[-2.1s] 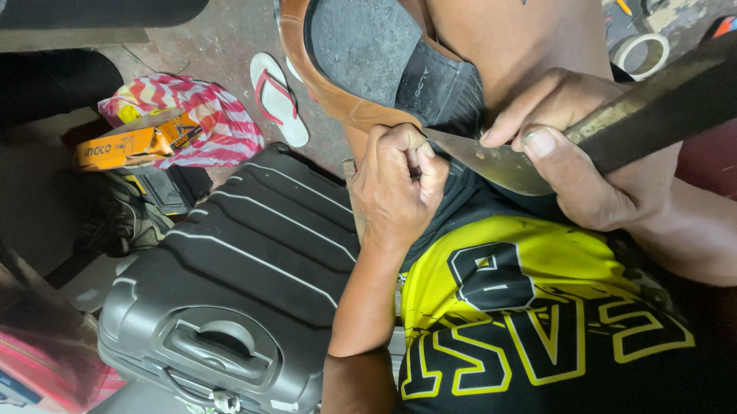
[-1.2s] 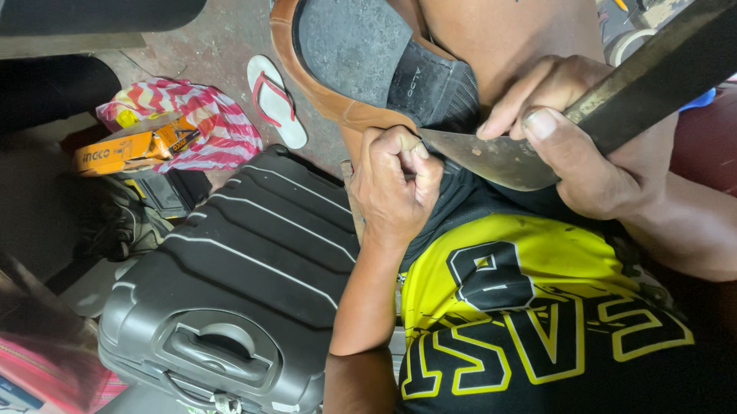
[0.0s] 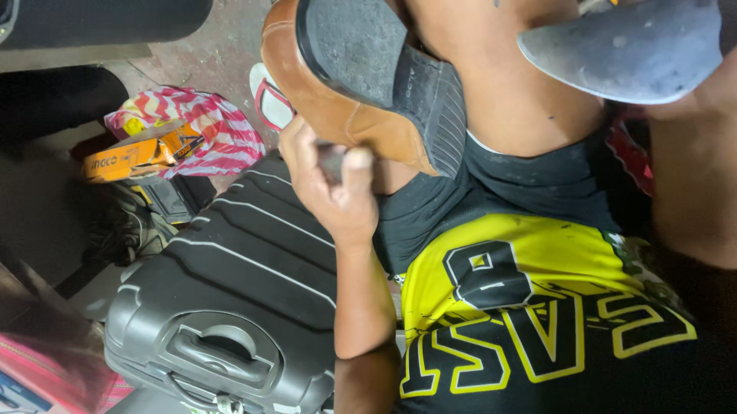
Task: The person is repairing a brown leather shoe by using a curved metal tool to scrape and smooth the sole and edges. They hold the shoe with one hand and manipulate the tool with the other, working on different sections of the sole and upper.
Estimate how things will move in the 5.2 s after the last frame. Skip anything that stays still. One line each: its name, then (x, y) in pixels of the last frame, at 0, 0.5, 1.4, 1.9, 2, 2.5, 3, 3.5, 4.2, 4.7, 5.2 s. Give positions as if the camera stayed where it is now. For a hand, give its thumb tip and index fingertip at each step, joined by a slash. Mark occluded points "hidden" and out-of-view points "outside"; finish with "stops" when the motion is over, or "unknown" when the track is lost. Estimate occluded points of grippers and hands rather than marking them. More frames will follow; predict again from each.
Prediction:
curved metal knife: (639, 52) (636, 72) (496, 48) (502, 45) (499, 46) (497, 60) outside outside outside outside outside
brown leather shoe with trimmed sole: (359, 83) (319, 61) (311, 23) (328, 19) (327, 20) (336, 18) (421, 12) (437, 1) (455, 14) (454, 49) (435, 66)
left hand: (363, 138)/(333, 118) (349, 95)/(342, 109) outside outside outside outside outside (392, 16)/(425, 8) (401, 48)/(452, 30) (426, 73)/outside (449, 53)/outside
right hand: (665, 26)/(640, 35) (673, 52)/(636, 55) (451, 99)/(458, 88) (457, 100)/(456, 82) (455, 103)/(453, 79) (470, 71)/(453, 46) outside (491, 38)/outside (502, 74)/outside (504, 59)/outside (475, 75)/outside

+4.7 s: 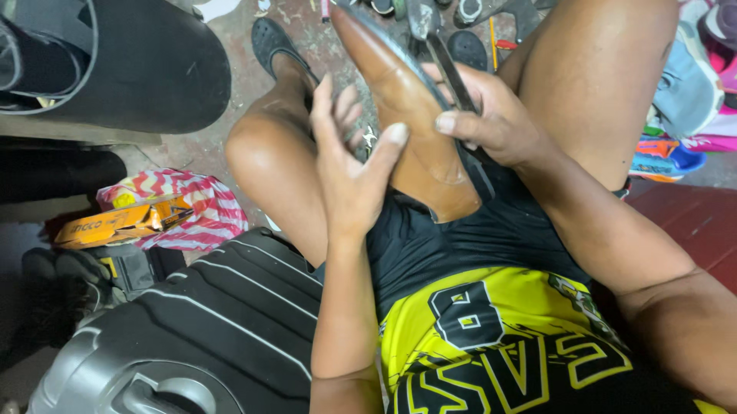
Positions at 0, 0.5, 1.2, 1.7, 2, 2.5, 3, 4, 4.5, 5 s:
curved metal knife: (453, 80) (435, 97) (425, 107) (485, 77) (555, 97) (522, 71) hidden hidden hidden hidden
brown leather shoe with trimmed sole: (412, 121) (401, 131) (389, 139) (355, 163) (346, 163) (359, 146) (379, 111) hidden hidden hidden
brown leather shoe with untrimmed sole: hidden hidden hidden hidden hidden hidden hidden (276, 137) (271, 134) (237, 112)
left hand: (394, 134)/(327, 89) (409, 122)/(341, 65) (373, 130)/(345, 71) (309, 181)/(341, 107) (297, 171)/(331, 102) (356, 92)/(309, 92) (314, 66)/(326, 65) (311, 155)/(284, 151) (284, 139)/(290, 141) (217, 172)/(221, 148)
right hand: (443, 123)/(416, 75) (427, 136)/(402, 94) (411, 150)/(395, 96) (468, 102)/(447, 92) (520, 183)/(518, 173) (554, 118)/(565, 113) (538, 97)/(550, 96) unknown

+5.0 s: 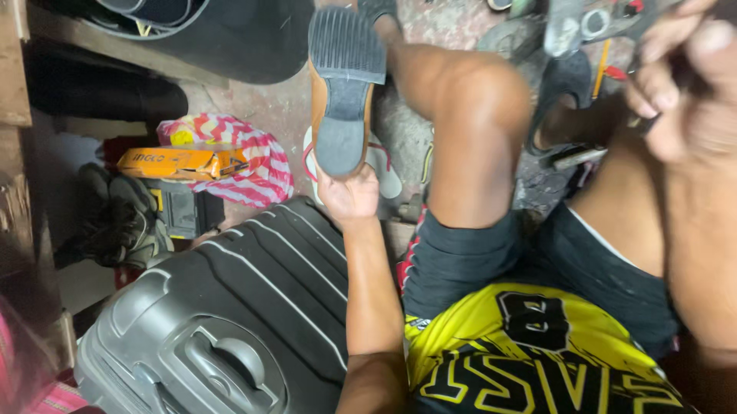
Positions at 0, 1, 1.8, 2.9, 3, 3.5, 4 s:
curved metal knife: hidden outside outside outside (735, 70) outside outside
brown leather shoe with untrimmed sole: (343, 94) (652, 82) (645, 125) (472, 169) (467, 145) (446, 93) (437, 44)
left hand: (309, 148)/(320, 126) (583, 248)/(573, 222) (631, 168)/(596, 9) (560, 171)/(537, 129) (540, 157)/(521, 120) (536, 134)/(520, 91) (563, 117)/(552, 87)
right hand: (683, 42)/(665, 59) outside outside (613, 144)/(671, 106) (611, 152)/(648, 101) (651, 132)/(657, 95) (644, 121)/(693, 71)

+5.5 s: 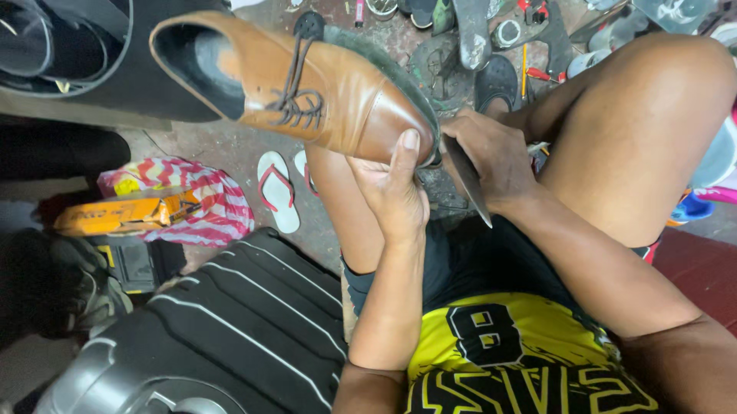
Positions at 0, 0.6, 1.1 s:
curved metal knife: (465, 178) (461, 172) (458, 157)
right hand: (445, 148)/(444, 132) (438, 148)/(445, 126) (438, 139)/(445, 116)

